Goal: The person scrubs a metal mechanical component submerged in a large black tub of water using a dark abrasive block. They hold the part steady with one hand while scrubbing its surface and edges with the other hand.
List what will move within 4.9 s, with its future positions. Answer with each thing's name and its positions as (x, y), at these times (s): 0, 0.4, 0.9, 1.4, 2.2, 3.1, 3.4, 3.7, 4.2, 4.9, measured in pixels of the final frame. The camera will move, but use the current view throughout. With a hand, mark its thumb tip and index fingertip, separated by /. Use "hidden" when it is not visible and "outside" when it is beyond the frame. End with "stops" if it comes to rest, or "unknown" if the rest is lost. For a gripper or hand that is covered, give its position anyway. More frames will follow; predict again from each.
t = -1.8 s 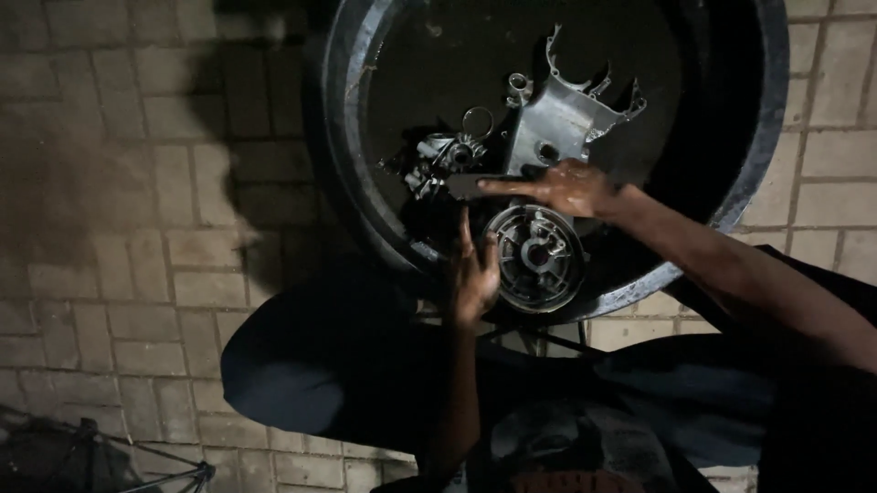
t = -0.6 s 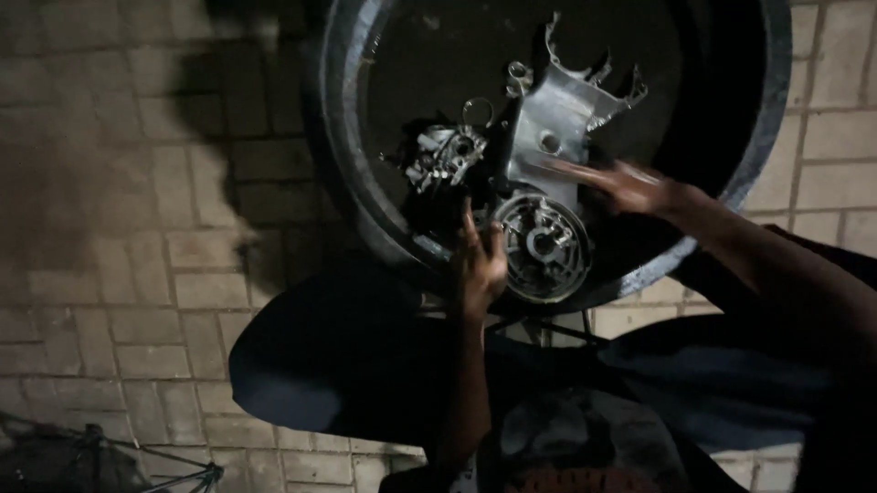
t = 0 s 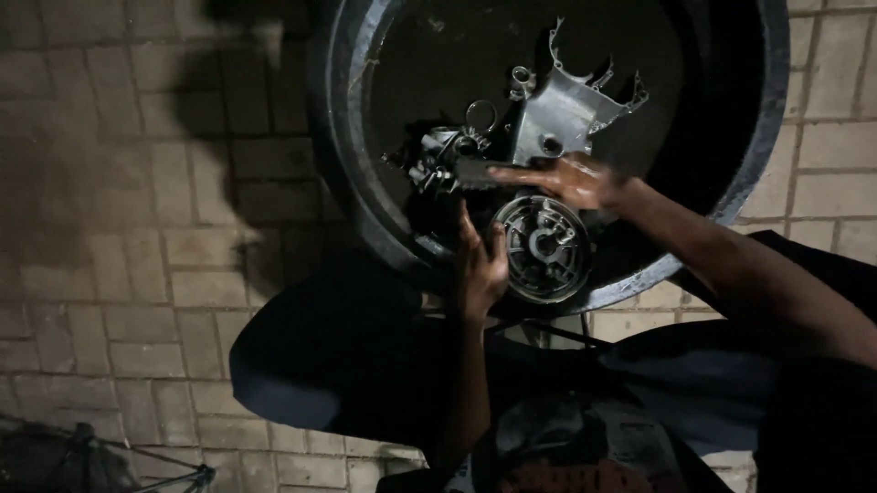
dark scrubbing brush: (491, 174) (495, 174) (495, 161) (498, 163) (544, 142) (539, 141) (539, 140) (573, 171) (557, 104) (584, 152)
left hand: (501, 224)/(477, 198) (500, 220)/(467, 194) (503, 217)/(480, 192) (497, 221)/(480, 196) (499, 222)/(477, 201) (501, 218)/(476, 197) (499, 219)/(474, 196) (499, 237)/(485, 214) (505, 213)/(476, 190) (501, 214)/(472, 193)
right hand: (649, 215)/(590, 179) (610, 202)/(550, 172) (558, 180)/(521, 157) (545, 186)/(514, 156) (581, 178)/(568, 142) (573, 189)/(548, 155) (562, 197)/(543, 150) (590, 201)/(567, 163) (573, 169)/(554, 109) (603, 210)/(577, 156)

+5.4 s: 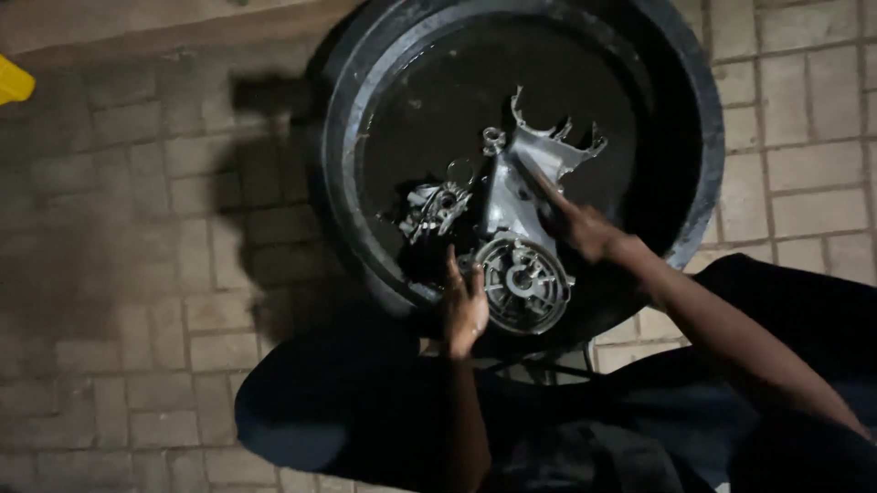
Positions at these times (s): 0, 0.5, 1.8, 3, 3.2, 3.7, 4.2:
dark scrubbing brush: (540, 183) (534, 170) (521, 171) (587, 211) (547, 196) (540, 192) (542, 188)
left hand: (474, 263)/(451, 247) (474, 262)/(450, 246) (478, 267)/(473, 259) (478, 262)/(454, 243) stops
right hand: (562, 238)/(547, 186) (530, 193)/(529, 154) (551, 216)/(534, 190) (602, 253)/(595, 213) (580, 250)/(571, 202) (570, 213)/(567, 196) (568, 212)/(576, 182)

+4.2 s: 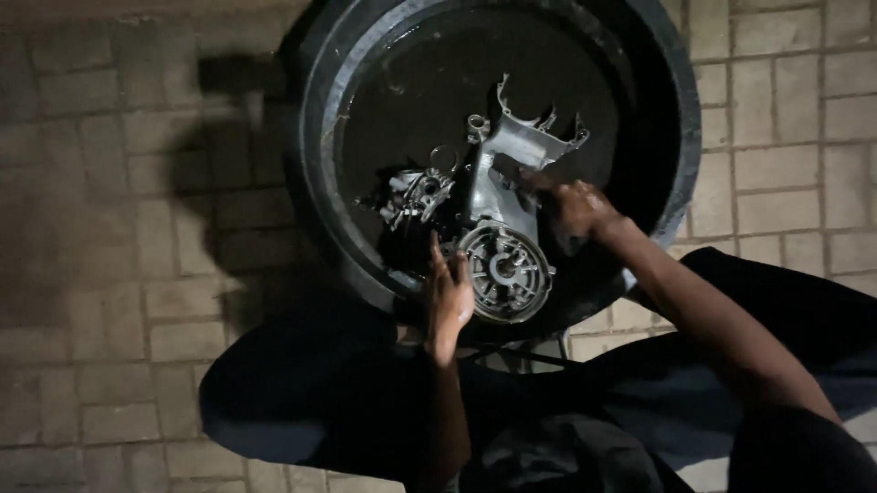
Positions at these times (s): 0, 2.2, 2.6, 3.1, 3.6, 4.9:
dark scrubbing brush: (523, 177) (512, 173) (511, 174) (518, 160) (520, 145) (526, 171)
left hand: (465, 251)/(437, 229) (452, 242)/(429, 219) (448, 238)/(425, 220) (449, 234)/(430, 216) stops
right hand: (548, 201)/(558, 171) (532, 191)/(531, 165) (543, 182)/(543, 166) (532, 212)/(530, 178) (555, 170)/(563, 170) (536, 209)/(529, 156)

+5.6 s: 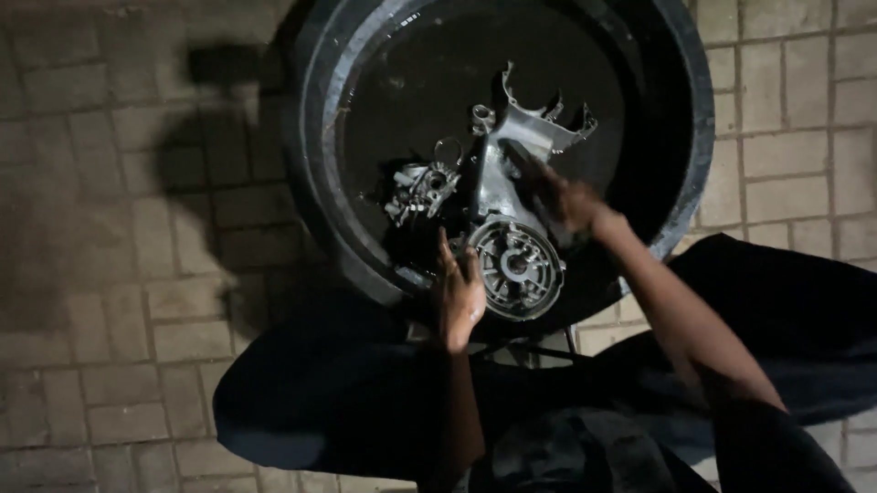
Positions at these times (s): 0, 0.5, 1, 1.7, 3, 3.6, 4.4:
dark scrubbing brush: (530, 167) (553, 156) (548, 143) (506, 121) (560, 68) (544, 71) (541, 77)
right hand: (562, 244)/(554, 183) (572, 179)/(562, 151) (587, 180)/(559, 136) (567, 164)/(545, 126) (540, 123)/(582, 57) (530, 130)/(566, 64) (523, 126)/(563, 84)

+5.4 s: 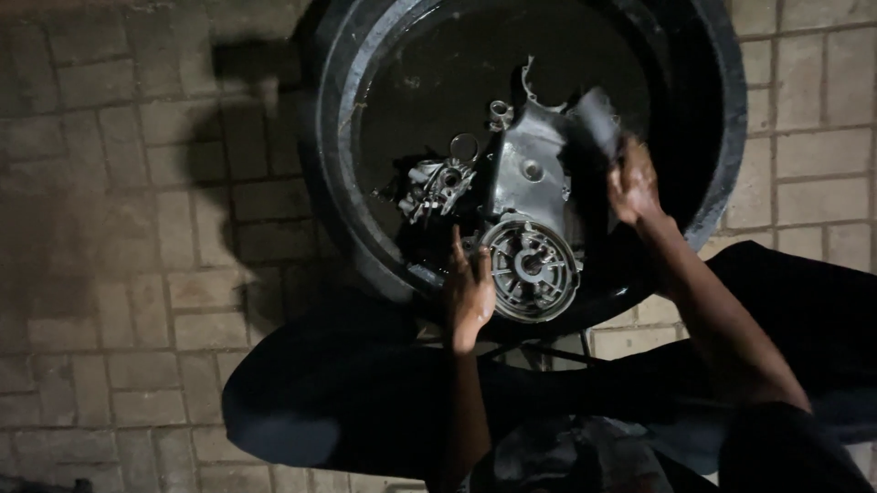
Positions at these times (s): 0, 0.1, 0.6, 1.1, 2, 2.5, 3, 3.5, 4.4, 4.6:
dark scrubbing brush: (603, 126) (577, 145) (534, 129) (550, 136) (567, 142) (564, 146) (605, 211) (610, 194) (624, 202) (584, 208)
right hand: (612, 163)/(620, 134) (606, 184)/(604, 153) (568, 179)/(563, 130) (593, 180)/(578, 131) (584, 170)/(595, 144) (592, 175)/(603, 141) (629, 242)/(632, 237) (626, 206)/(618, 191) (638, 228)/(639, 226) (606, 230)/(611, 226)

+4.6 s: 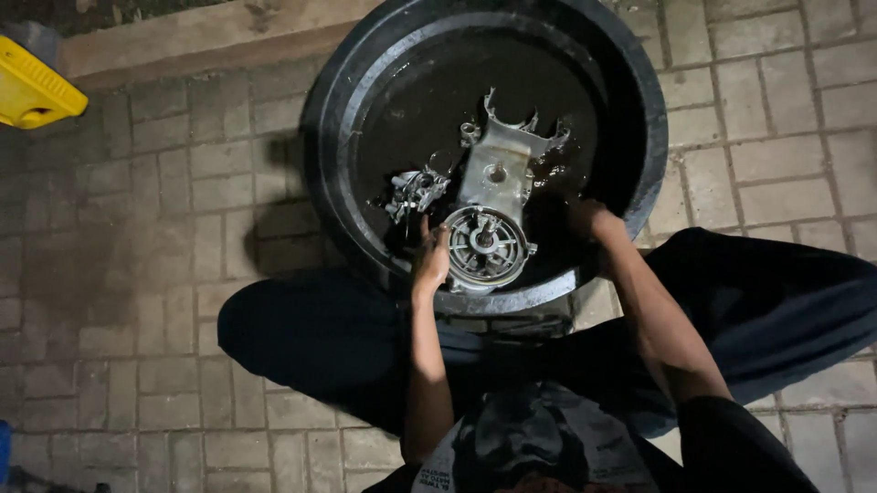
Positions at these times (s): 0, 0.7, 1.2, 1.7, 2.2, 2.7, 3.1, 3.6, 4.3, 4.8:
dark scrubbing brush: (554, 211) (576, 199) (558, 213) (571, 166) (538, 177) (520, 180) (515, 187) (528, 198) (527, 191) (519, 181)
left hand: (444, 224)/(427, 217) (446, 218)/(429, 212) (442, 220)/(429, 209) (437, 227)/(424, 213) (452, 242)/(434, 223) (447, 234)/(438, 217) (449, 236)/(439, 223) (449, 232)/(443, 223) (444, 250)/(439, 235) (442, 262)/(441, 246)
right hand: (574, 229)/(580, 226) (588, 229)/(588, 203) (578, 238)/(579, 233) (584, 187)/(579, 183) (555, 204)/(549, 185) (545, 209)/(523, 183) (539, 213)/(512, 190) (549, 223)/(525, 199) (549, 215)/(527, 193) (539, 214)/(517, 185)

